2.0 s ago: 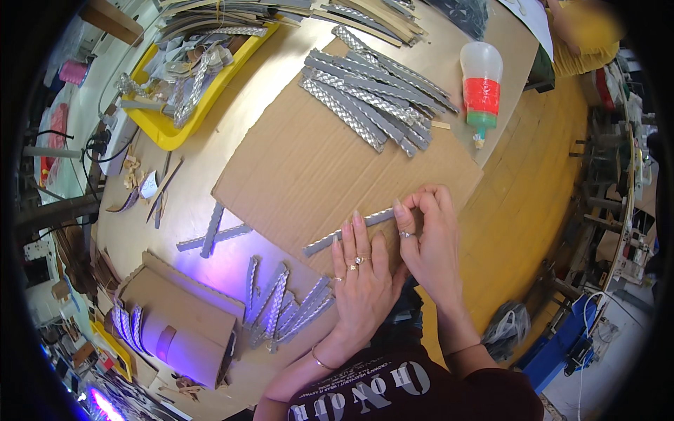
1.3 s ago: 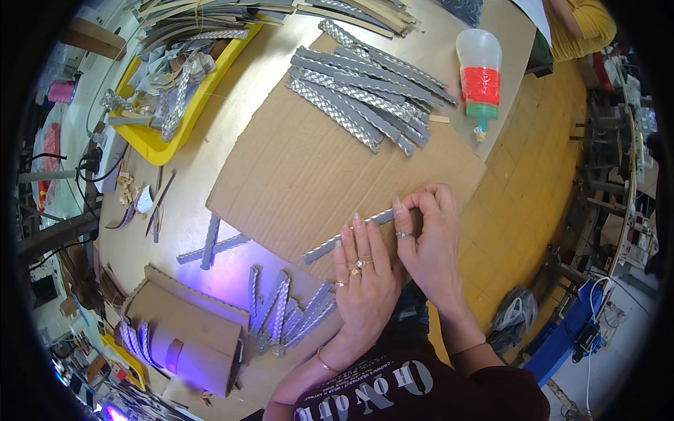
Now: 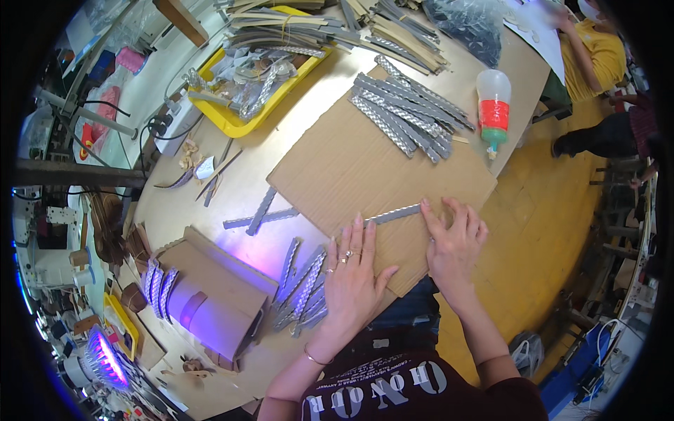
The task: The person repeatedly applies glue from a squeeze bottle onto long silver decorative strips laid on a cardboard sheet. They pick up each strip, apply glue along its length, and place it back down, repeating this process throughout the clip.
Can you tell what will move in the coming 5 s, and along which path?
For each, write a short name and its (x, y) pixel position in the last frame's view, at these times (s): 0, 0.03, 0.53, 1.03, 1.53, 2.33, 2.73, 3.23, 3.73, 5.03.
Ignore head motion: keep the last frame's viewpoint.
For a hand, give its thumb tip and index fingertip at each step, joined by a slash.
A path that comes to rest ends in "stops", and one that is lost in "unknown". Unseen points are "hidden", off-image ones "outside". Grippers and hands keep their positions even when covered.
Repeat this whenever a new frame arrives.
glue squeeze bottle with red label: (494, 109) (494, 109) (494, 109) (531, 141) (509, 201) (458, 215) (427, 231) (414, 232) (489, 201) (481, 226)
silver braided strip: (379, 219) (379, 218) (387, 209) (406, 218) (411, 219) (398, 225) stops
left hand: (394, 267)/(368, 223) (394, 265)/(367, 222) (403, 250)/(374, 212) (395, 263)/(370, 227) (400, 272)/(379, 234) (402, 272)/(379, 235) (396, 272)/(371, 237) (381, 261)/(359, 235) (384, 263)/(359, 233) (391, 259)/(361, 228)
right hand: (439, 223)/(426, 202) (439, 223)/(426, 202) (478, 163)/(509, 141) (525, 137)/(514, 124) (477, 196)/(498, 186) (420, 213)/(433, 204) (382, 235)/(388, 227) (371, 238)/(379, 226) (454, 191)/(466, 191) (448, 213)/(462, 211)

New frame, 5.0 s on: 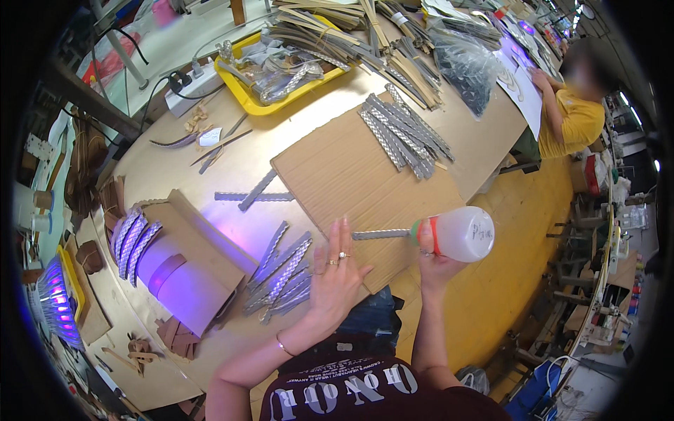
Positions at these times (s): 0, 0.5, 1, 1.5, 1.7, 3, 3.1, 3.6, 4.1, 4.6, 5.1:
glue squeeze bottle with red label: (455, 234) (486, 206) (470, 228) (465, 229) (451, 226) (465, 199) (468, 201) (466, 218) (448, 221) (438, 227) (394, 246)
silver braided strip: (380, 139) (380, 139) (380, 139) (380, 139) (380, 139) (375, 201) (356, 213) (360, 226) (361, 228) (349, 234) (336, 238)
left hand: (363, 265)/(344, 229) (360, 256)/(347, 232) (366, 241)/(363, 231) (369, 240)/(364, 231) (371, 238)/(363, 228) (356, 199)/(350, 194) (331, 216)/(322, 211) (383, 266)/(368, 223) (394, 270)/(376, 224) (348, 278)/(321, 237) (346, 276)/(326, 239)
right hand: (427, 222)/(438, 223) (497, 202)/(487, 195) (442, 219)/(462, 213) (439, 219)/(458, 216) (434, 217)/(450, 211) (458, 196)/(462, 190) (464, 199)/(463, 192) (446, 211)/(462, 205) (416, 209)/(428, 207) (404, 218)/(429, 208) (352, 246)/(363, 229)

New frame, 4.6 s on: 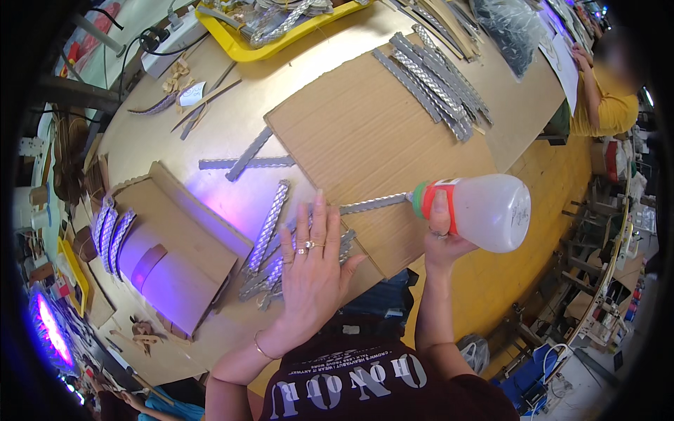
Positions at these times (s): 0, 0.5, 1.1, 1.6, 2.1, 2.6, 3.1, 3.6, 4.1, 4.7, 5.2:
glue squeeze bottle with red label: (473, 209) (418, 226) (495, 201) (512, 175) (510, 175) (510, 175) (506, 175) (481, 171) (435, 212) (471, 178) (506, 155)
silver braided strip: (363, 206) (348, 209) (388, 201) (382, 192) (386, 203) (388, 203) (380, 193) (379, 191) (385, 194) (382, 196) (345, 216)
left hand: (360, 257)/(330, 209) (358, 252)/(336, 210) (369, 250)/(335, 207) (334, 214)/(330, 192) (334, 225)/(331, 222) (345, 223)/(343, 204) (339, 219)/(332, 213) (349, 229)/(339, 215) (351, 227)/(344, 217) (350, 225)/(346, 218) (304, 268)/(301, 263)
right hand: (433, 194)/(464, 183) (367, 222)/(381, 202) (466, 179)/(485, 178) (521, 172)/(512, 159) (516, 172)/(510, 161) (513, 170)/(509, 161) (506, 170)/(505, 161) (436, 171)/(465, 153) (377, 206)/(386, 201) (425, 171)/(446, 163) (511, 151)/(509, 140)

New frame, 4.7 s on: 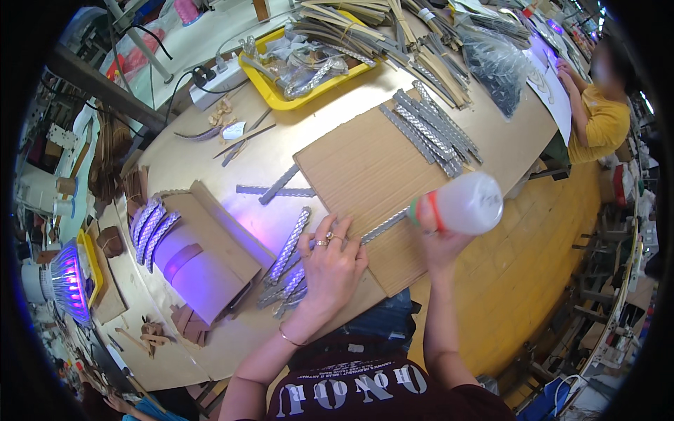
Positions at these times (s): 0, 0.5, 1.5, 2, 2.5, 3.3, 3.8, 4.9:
glue squeeze bottle with red label: (458, 206) (496, 188) (497, 186) (496, 192) (488, 187) (491, 200) (481, 193) (464, 207)
silver braided strip: (385, 225) (354, 237) hidden hidden hidden hidden hidden hidden
silver braided strip: (406, 133) (406, 133) (406, 133) (406, 133) (406, 133) (403, 211) (403, 215) (398, 219)
left hand: (358, 250)/(356, 243) (317, 281)/(315, 275) (352, 305)/(323, 299) (349, 304)/(332, 289) (402, 188)/(395, 154) (408, 263)/(396, 215) (416, 276)/(400, 227) (390, 292)/(377, 246)
right hand: (420, 202)/(437, 195) (499, 183)/(499, 175) (495, 180)/(496, 175) (491, 183)/(494, 180) (484, 180)/(491, 177) (476, 191)/(489, 189) (447, 187)/(464, 181) (427, 196)/(432, 196)

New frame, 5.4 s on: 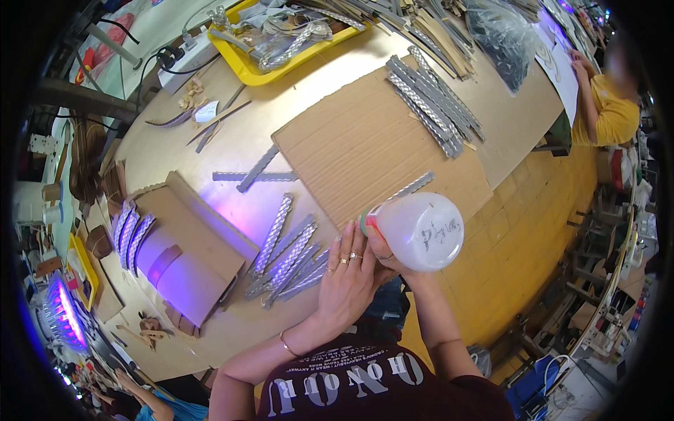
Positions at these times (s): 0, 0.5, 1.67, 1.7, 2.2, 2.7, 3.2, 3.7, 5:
glue squeeze bottle with red label: (415, 229) (465, 181) (498, 164) (499, 163) (503, 161) (504, 162) (499, 160) (506, 162) (496, 213)
silver braided strip: (396, 197) (393, 199) (393, 201) (392, 201) (398, 217) hidden hidden hidden hidden
left hand: (385, 272)/(369, 232) (386, 271)/(371, 233) (365, 212)/(362, 201) (365, 212)/(362, 201) (366, 222)/(365, 219) (281, 280)/(276, 265) (407, 103)/(420, 94) (416, 103)/(427, 95) (412, 275)/(405, 231)
right hand: (377, 221)/(383, 220) (424, 171)/(438, 165) (497, 157)/(500, 154) (497, 156)/(500, 153) (500, 153)/(502, 149) (503, 155)/(503, 150) (496, 151)/(505, 150) (504, 156)/(507, 150) (466, 204)/(484, 197)

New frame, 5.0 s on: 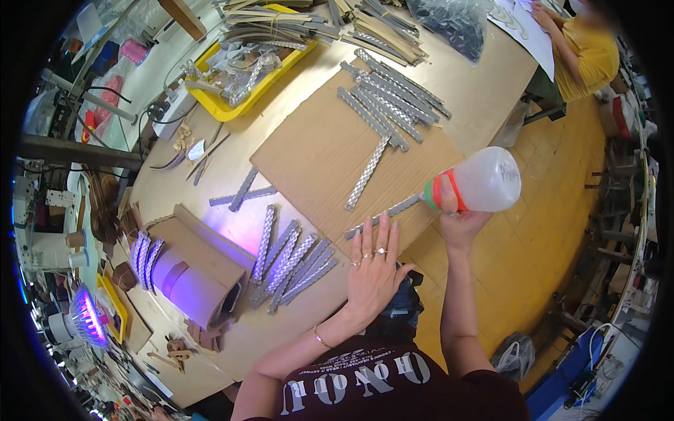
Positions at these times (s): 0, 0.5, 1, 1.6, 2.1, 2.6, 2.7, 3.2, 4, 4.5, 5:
glue squeeze bottle with red label: (473, 183) (459, 197) (442, 204) (432, 214) (443, 209) (401, 234) (423, 224) (400, 240) (485, 146) (478, 145) (475, 144)
silver braided strip: (384, 216) (384, 218) (382, 219) (380, 219) (379, 220) (372, 224) (371, 225) (387, 213) (388, 216) (274, 251) (274, 251)
left hand: (411, 267)/(393, 223) (412, 266)/(395, 224) (395, 274)/(373, 233) unknown
right hand: (438, 182)/(457, 171) (420, 194)/(424, 185) (403, 198)/(411, 195) (388, 217)/(396, 209) (397, 213)/(404, 194) (367, 227)/(371, 222) (381, 222)/(386, 215) (370, 231)/(374, 225) (488, 142)/(481, 131) (472, 141)/(472, 134) (468, 141)/(471, 136)

